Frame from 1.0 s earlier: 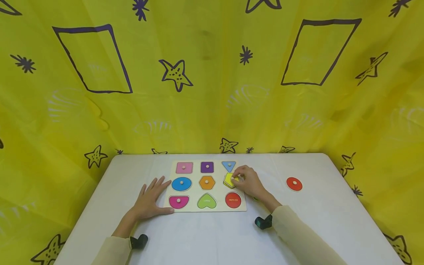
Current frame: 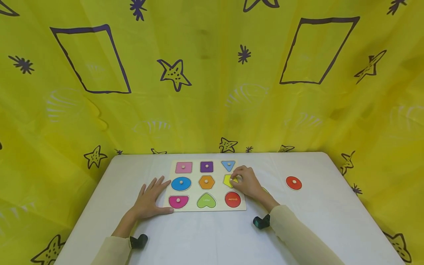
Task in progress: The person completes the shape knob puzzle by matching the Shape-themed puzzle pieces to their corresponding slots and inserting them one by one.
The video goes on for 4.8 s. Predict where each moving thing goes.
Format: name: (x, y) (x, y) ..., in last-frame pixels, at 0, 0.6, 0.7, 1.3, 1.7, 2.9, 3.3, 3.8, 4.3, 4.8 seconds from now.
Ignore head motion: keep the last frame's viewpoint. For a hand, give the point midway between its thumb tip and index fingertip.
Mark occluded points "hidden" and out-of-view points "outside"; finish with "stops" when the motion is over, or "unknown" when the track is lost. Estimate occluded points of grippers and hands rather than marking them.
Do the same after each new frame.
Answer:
right hand: (234, 182) (234, 182) (234, 182) (241, 178) (248, 178) (264, 184) (266, 189) (265, 193) stops

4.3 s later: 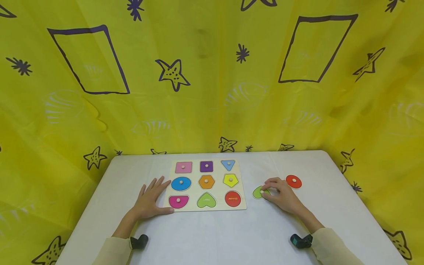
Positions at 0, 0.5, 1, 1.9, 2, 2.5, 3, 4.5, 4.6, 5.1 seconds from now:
green heart puzzle piece: (262, 192) (262, 192) (261, 191) (257, 186) (255, 185) (238, 184) (224, 188) (207, 199) stops
right hand: (265, 195) (265, 195) (265, 193) (260, 187) (257, 186) (241, 186) (226, 190) (209, 200) stops

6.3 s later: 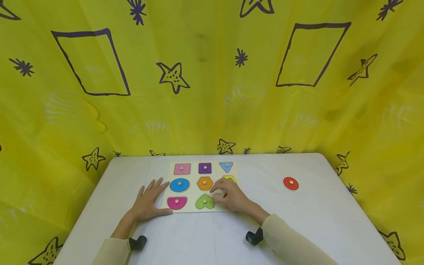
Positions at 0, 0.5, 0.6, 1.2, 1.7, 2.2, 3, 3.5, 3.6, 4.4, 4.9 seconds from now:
right hand: (215, 197) (224, 189) (226, 189) (242, 182) (261, 177) (280, 176) (292, 178) (293, 182) stops

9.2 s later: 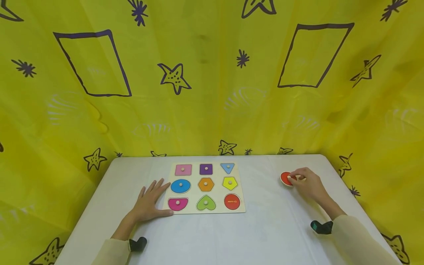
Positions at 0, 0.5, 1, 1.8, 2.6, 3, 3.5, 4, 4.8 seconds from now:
red circle puzzle piece: (288, 179) (282, 174) (277, 170) (277, 171) (278, 171) (270, 171) (249, 180) (240, 189) (234, 198)
right hand: (292, 180) (286, 174) (282, 171) (281, 172) (282, 172) (275, 172) (253, 181) (244, 190) (237, 198)

